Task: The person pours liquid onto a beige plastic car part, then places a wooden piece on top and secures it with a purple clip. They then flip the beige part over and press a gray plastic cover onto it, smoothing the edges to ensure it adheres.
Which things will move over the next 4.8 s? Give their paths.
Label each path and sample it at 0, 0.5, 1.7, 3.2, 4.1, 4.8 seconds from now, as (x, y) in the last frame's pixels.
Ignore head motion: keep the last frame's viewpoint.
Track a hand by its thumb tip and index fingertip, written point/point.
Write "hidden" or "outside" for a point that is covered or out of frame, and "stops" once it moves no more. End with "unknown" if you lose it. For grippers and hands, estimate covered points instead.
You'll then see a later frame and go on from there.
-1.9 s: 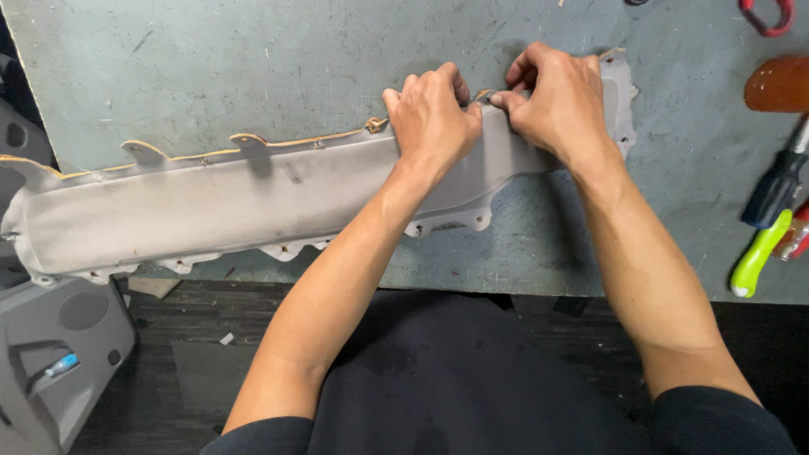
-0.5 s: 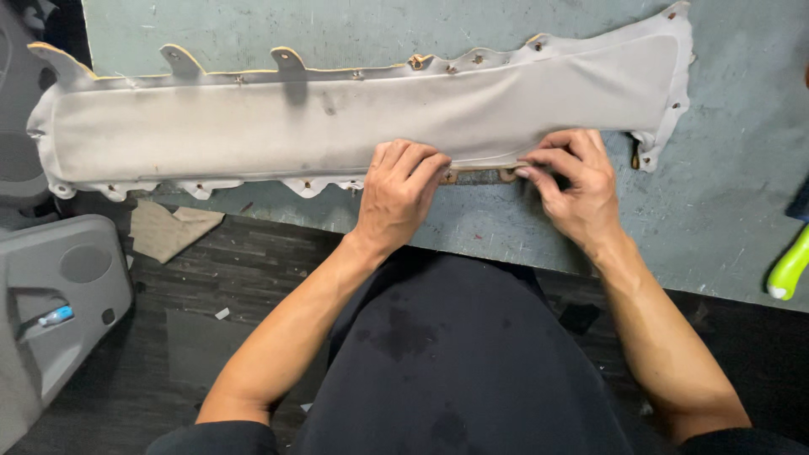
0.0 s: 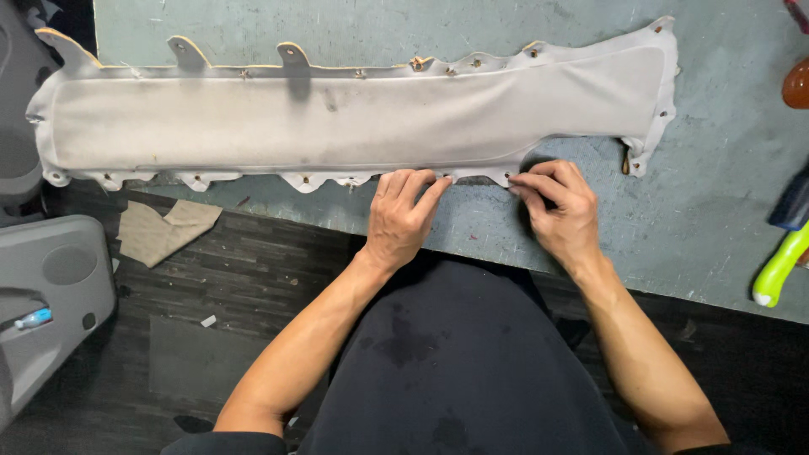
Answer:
long gray fabric-covered trim panel: (362, 121) (366, 118) (341, 122) (340, 124) (335, 119) (338, 111)
left hand: (436, 195)/(447, 177) (435, 198)/(442, 175) (456, 195)/(455, 160) (396, 62)/(387, 61) (390, 65)/(387, 53) (459, 142)/(417, 64)
right hand: (518, 188)/(517, 176) (518, 179)/(521, 165) (449, 63)/(447, 39) (442, 59)/(443, 45) (441, 58)/(445, 48) (479, 125)/(470, 82)

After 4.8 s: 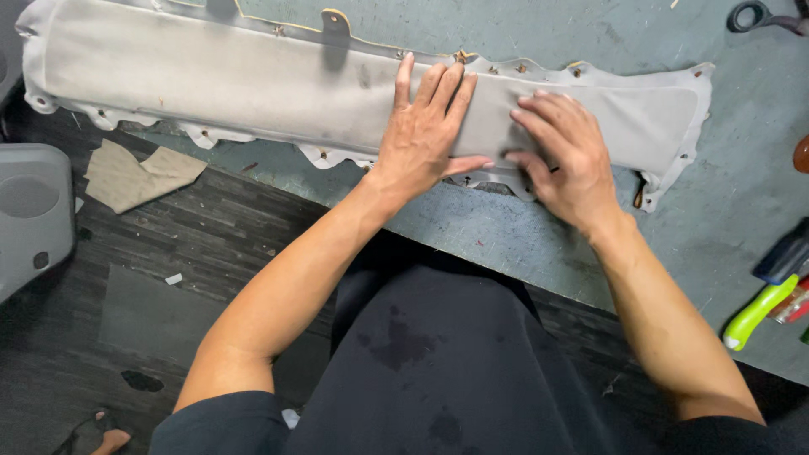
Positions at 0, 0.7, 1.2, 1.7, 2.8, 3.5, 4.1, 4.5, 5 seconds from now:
long gray fabric-covered trim panel: (374, 104) (382, 104) (380, 113) (387, 114) (387, 115) (366, 109) (382, 116) (363, 139) (367, 134)
left hand: (489, 160)/(466, 74) (481, 173)/(472, 70) (505, 164)/(509, 108) (517, 163)/(524, 106) (536, 162)/(556, 109) (470, 142)/(465, 88) (456, 158)/(438, 107) (329, 200)/(320, 186) (356, 193)/(358, 187)
right hand: (516, 150)/(521, 108) (514, 179)/(535, 123) (504, 192)/(516, 139) (552, 164)/(579, 109) (585, 156)/(614, 108) (571, 144)/(592, 96) (544, 158)/(555, 108) (475, 190)/(470, 144) (401, 214)/(373, 187)

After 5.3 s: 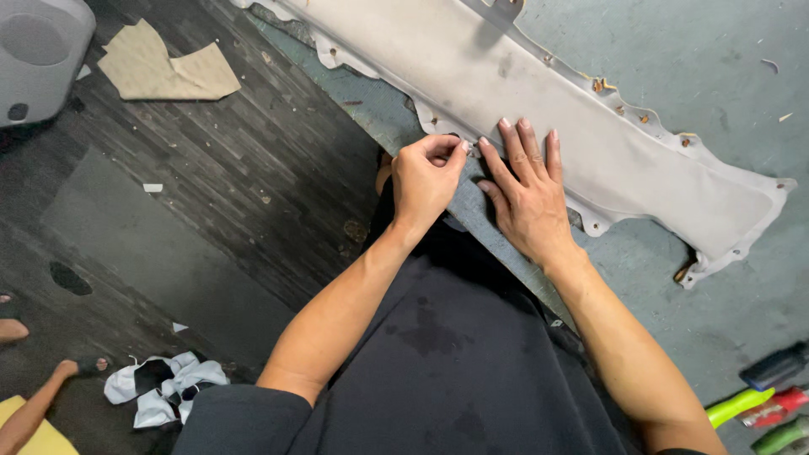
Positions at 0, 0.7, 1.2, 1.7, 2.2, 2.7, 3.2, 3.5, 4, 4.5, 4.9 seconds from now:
long gray fabric-covered trim panel: (503, 99) (509, 103) (517, 109) (493, 105) (451, 106) (431, 98) (426, 87) (416, 80) (359, 65) (349, 58) (339, 53)
left hand: (466, 143)/(460, 143) (434, 124)/(428, 129) (434, 127)/(429, 131) (430, 143)/(425, 150) (254, 70)/(254, 66) (252, 44)/(253, 55) (255, 47)/(244, 49) (257, 53)/(246, 50) (225, 14)/outside (228, 8)/outside (229, 18)/(213, 2)
right hand: (483, 184)/(482, 141) (482, 180)/(473, 139) (449, 137)/(441, 80) (330, 60)/outside (318, 62)/outside (322, 64)/outside (301, 70)/(279, 10) (261, 54)/(230, 5) outside outside outside

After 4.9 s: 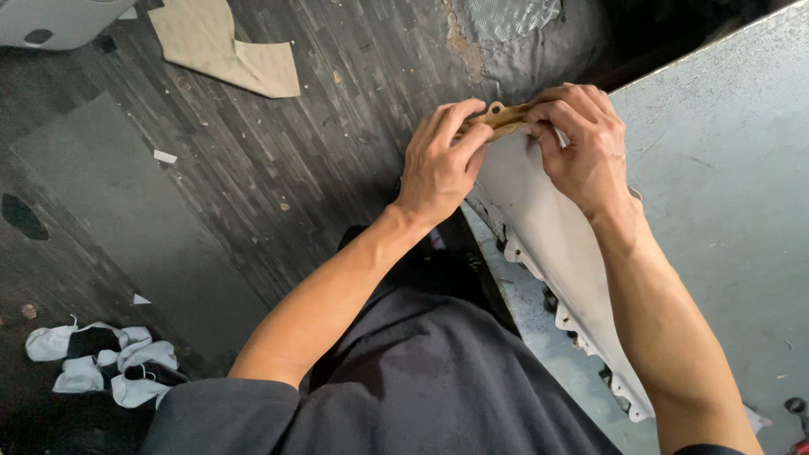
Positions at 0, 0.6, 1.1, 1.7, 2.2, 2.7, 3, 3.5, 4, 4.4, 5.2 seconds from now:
long gray fabric-covered trim panel: (612, 286) (621, 294) (615, 296) (611, 293) (617, 294) (624, 303) (628, 306) (626, 306) (620, 306) (624, 310) (628, 308)
left hand: (482, 144)/(485, 132) (483, 128)/(476, 126) (446, 125)/(438, 127) (443, 133)/(431, 137) (437, 127)/(440, 123) (488, 135)/(479, 129) (472, 123)/(469, 115) (484, 160)/(467, 147) (482, 155)/(465, 143) (472, 148)/(459, 147) (476, 142)/(463, 139)
right hand: (529, 122)/(536, 121) (526, 115)/(534, 111) (524, 120)/(530, 104) (523, 118)/(527, 102) (527, 119)/(532, 102) (525, 121)/(534, 111) (520, 125)/(532, 106) (529, 147)/(534, 131) (522, 139)/(525, 115) (520, 131)/(531, 119) (546, 123)/(557, 100)

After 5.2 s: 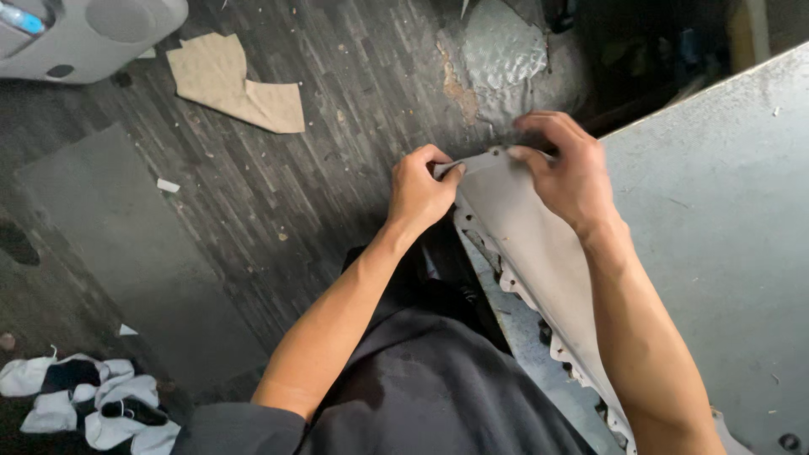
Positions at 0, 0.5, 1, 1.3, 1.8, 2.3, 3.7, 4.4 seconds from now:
long gray fabric-covered trim panel: (602, 313) (631, 320) (634, 303) (635, 305) (634, 303) (640, 302) (635, 304) (638, 312)
left hand: (463, 167)/(451, 164) (554, 148)/(551, 130) (554, 147)/(552, 129) (554, 145)/(553, 130) (547, 142)/(545, 129) (549, 144)/(551, 138) (517, 128)/(502, 125) (522, 127)/(508, 126)
right hand: (524, 150)/(533, 131) (587, 161)/(605, 145) (590, 138)/(609, 124) (596, 137)/(607, 129) (582, 164)/(590, 158) (565, 177)/(589, 163) (569, 162)/(609, 137) (578, 317)/(610, 276)

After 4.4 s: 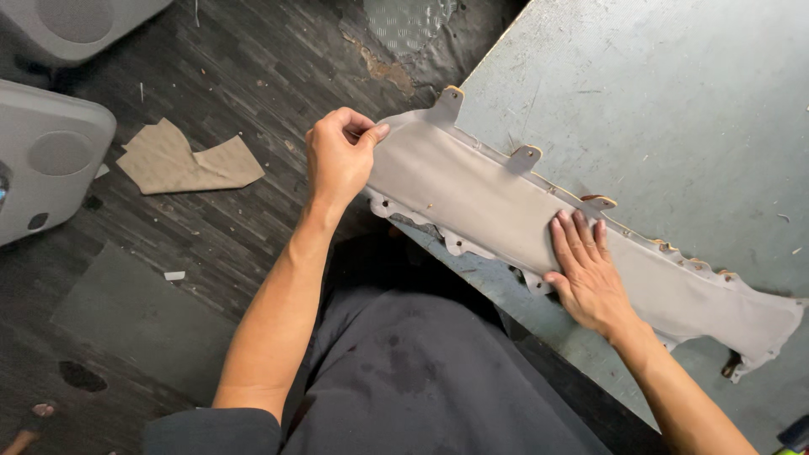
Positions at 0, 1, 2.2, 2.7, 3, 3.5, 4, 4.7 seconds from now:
long gray fabric-covered trim panel: (582, 248) (541, 256) (542, 259) (556, 251) (559, 252) (568, 248) (570, 252) (562, 247)
left hand: (384, 125)/(373, 130) (324, 183)/(316, 179) (353, 196)/(351, 201) (355, 194)/(353, 197) (357, 193)/(355, 195) (366, 189)/(364, 192) stops
right hand: (536, 272)/(552, 215) (380, 308)/(360, 260) (382, 248)/(373, 189) (477, 252)/(486, 201) (452, 244)/(486, 192) (576, 277)/(604, 244) (393, 228)/(415, 172) (417, 210)/(442, 156)

